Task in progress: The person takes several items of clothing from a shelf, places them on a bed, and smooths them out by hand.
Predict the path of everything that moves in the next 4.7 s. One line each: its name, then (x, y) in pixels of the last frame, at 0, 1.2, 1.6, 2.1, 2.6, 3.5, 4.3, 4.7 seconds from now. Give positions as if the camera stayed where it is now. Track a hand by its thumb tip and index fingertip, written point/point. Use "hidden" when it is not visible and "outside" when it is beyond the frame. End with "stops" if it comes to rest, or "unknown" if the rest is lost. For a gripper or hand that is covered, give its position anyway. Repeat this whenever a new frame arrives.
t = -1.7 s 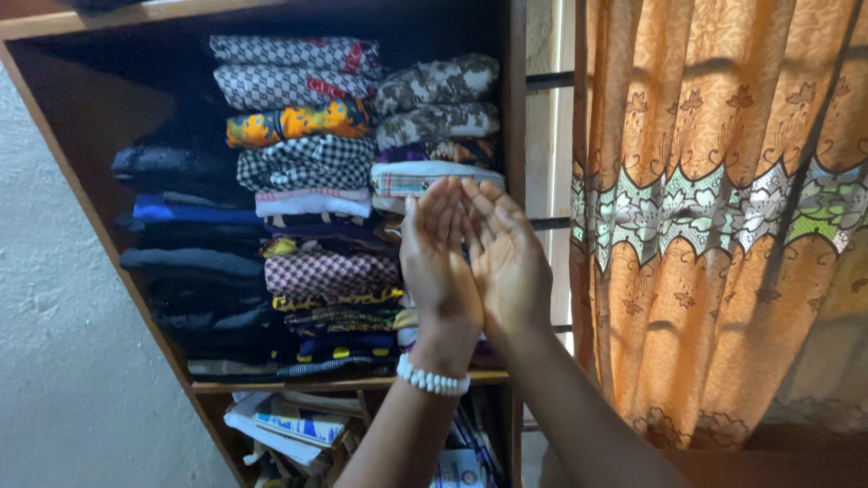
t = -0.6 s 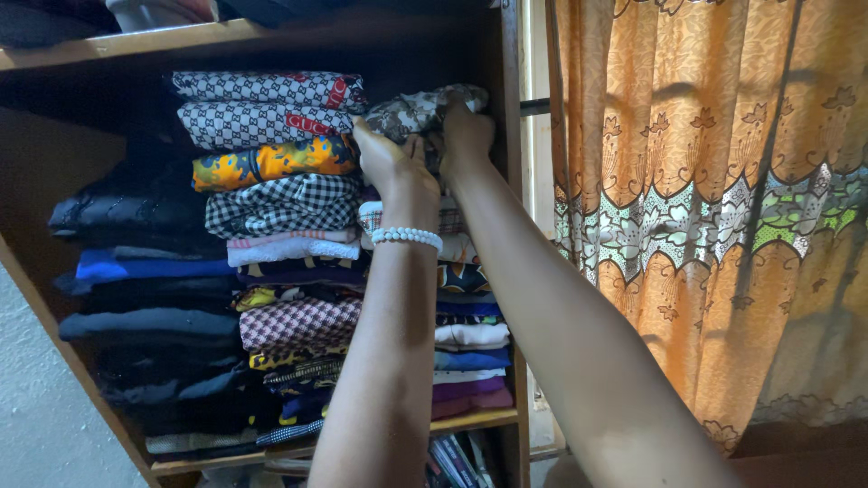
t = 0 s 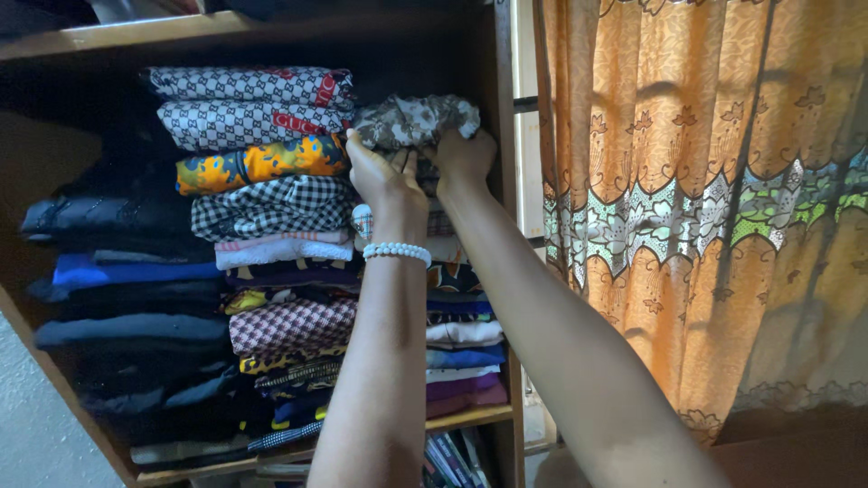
folded white and grey floral clothes: (414, 122) (443, 171) (436, 165) (423, 142) (423, 152) (426, 176) (480, 238) (527, 218)
left hand: (347, 131)/(372, 125) (371, 151)/(379, 142) (386, 165)/(388, 154) (377, 115)/(381, 104) (388, 149)/(368, 101) (365, 190)/(382, 182) (335, 157)/(391, 132) (423, 176)/(412, 159)
right hand: (444, 126)/(443, 115) (493, 218)/(504, 190) (514, 170)/(494, 164) (480, 168)/(486, 155) (502, 169)/(480, 168) (478, 165)/(477, 156) (563, 195)/(547, 174) (547, 196)/(540, 177)

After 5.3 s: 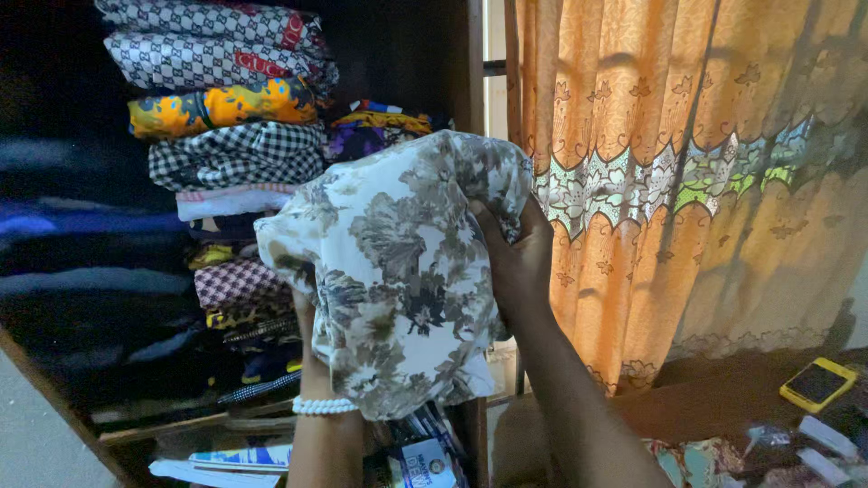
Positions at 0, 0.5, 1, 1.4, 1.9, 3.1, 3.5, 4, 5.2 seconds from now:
folded white and grey floral clothes: (404, 271) (392, 376) (463, 462) outside outside outside hidden hidden outside
left hand: (308, 287)/(347, 256) (331, 377)/(372, 357) (385, 448)/(436, 431) (429, 486)/(514, 487) outside outside unknown
right hand: (473, 209)/(483, 189) (437, 307)/(478, 266) (518, 402)/(507, 391) outside/(596, 473) outside unknown

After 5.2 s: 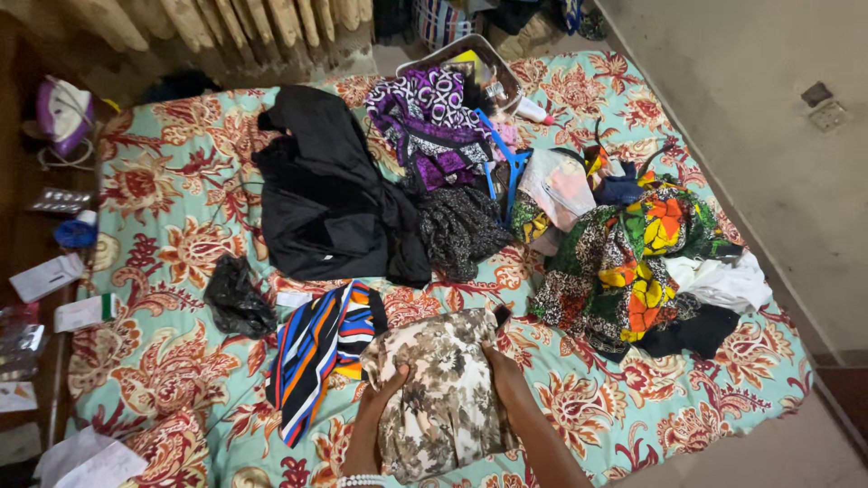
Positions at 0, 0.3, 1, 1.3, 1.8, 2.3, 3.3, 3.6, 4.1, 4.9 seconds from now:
folded white and grey floral clothes: (434, 390) (431, 362) (424, 321) (417, 305) (422, 310) (422, 310) (422, 310) (422, 310) hidden hidden
left hand: (401, 371)/(387, 376) (400, 339)/(395, 334) (401, 294)/(394, 286) (401, 299)/(367, 288) (416, 310)/(403, 285) (423, 313)/(400, 296) outside/(337, 459) outside outside outside
right hand: (489, 349)/(478, 365) (477, 325)/(467, 332) (460, 286)/(454, 299) (441, 289)/(455, 269) (426, 305)/(430, 279) (430, 309)/(438, 287) (382, 442)/(351, 426) outside outside outside

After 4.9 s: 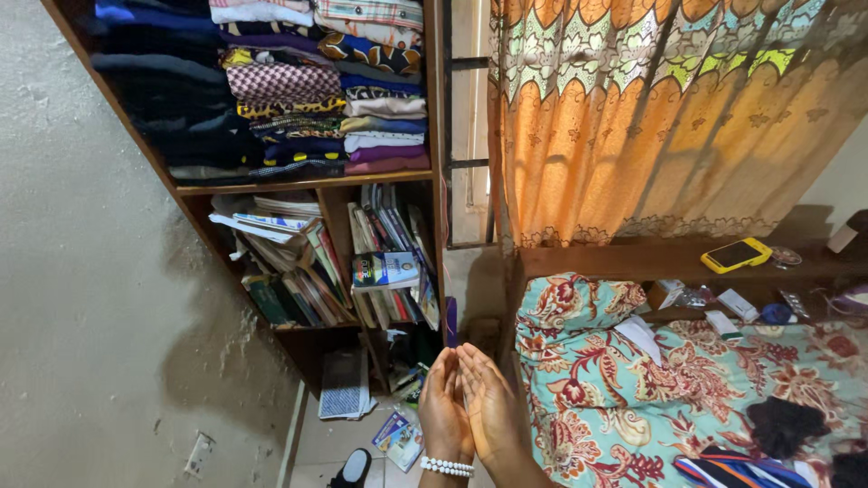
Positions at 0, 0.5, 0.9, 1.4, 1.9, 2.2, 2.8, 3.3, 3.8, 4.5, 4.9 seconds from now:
left hand: (435, 367)/(450, 352) (386, 358)/(402, 344) (366, 313)/(381, 302) (366, 271)/(379, 263) (375, 228)/(386, 222) (372, 210)/(382, 203) (345, 120)/(357, 109) outside outside outside outside
right hand: (482, 361)/(466, 347) (429, 352)/(418, 339) (409, 310)/(399, 300) (399, 267)/(392, 258) (405, 227)/(399, 218) (400, 205)/(396, 196) (373, 122)/(369, 104) outside outside outside outside

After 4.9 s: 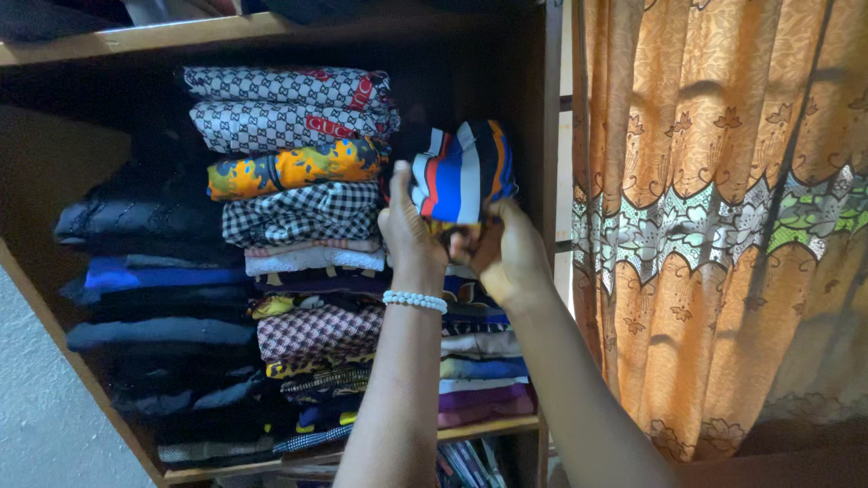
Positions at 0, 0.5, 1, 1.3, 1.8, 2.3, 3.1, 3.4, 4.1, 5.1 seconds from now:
folded striped shirt with yellow cloth: (454, 174) (459, 191) (478, 212) (458, 279) (477, 413) outside outside outside outside hidden
left hand: (389, 169)/(422, 178) (436, 201)/(426, 185) (462, 241)/(462, 209) (415, 286)/(427, 272) (419, 369)/(430, 358) (481, 468)/(504, 464) outside outside outside unknown
right hand: (494, 201)/(477, 206) (527, 231)/(521, 214) (549, 207)/(511, 200) (516, 249)/(502, 240) (525, 343)/(507, 344) (576, 454)/(551, 456) outside outside outside unknown

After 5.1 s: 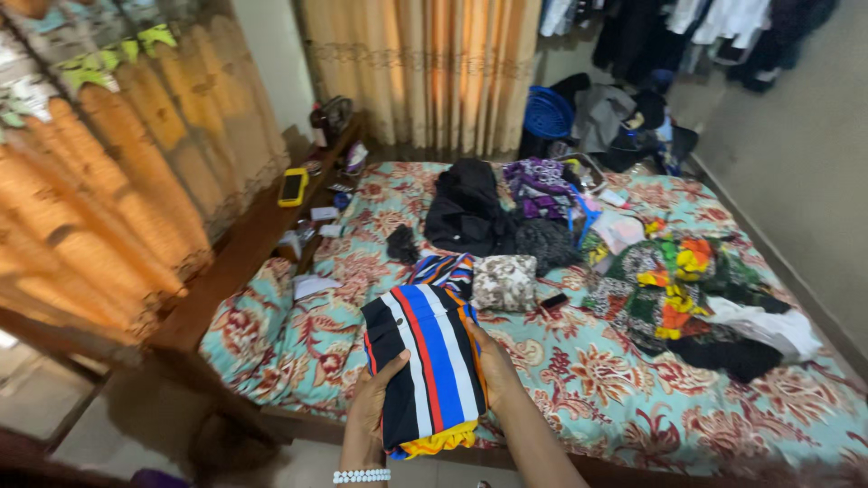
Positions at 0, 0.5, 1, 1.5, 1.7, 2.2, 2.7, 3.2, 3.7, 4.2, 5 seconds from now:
folded striped shirt with yellow cloth: (423, 366) (528, 338) (574, 326) (588, 284) (587, 268) (591, 252) (594, 243) (584, 251) (572, 277) (565, 286) (570, 259)
left hand: (406, 357)/(406, 340) (518, 324)/(512, 308) (569, 307)/(562, 294) (580, 264)/(577, 256) (580, 248)/(578, 243) (586, 233)/(586, 232) (588, 229)/(586, 229) (576, 239)/(571, 241) (561, 266)/(561, 268) (552, 287)/(545, 285) (567, 280)/(569, 282)
right hand: (468, 320)/(446, 326) (576, 304)/(551, 306) (624, 302)/(600, 303) (636, 268)/(617, 268) (632, 256)/(614, 257) (633, 246)/(617, 249) (628, 252)/(615, 252) (608, 257)/(599, 261) (597, 292)/(592, 290) (590, 292)/(586, 290) (585, 271)/(576, 271)

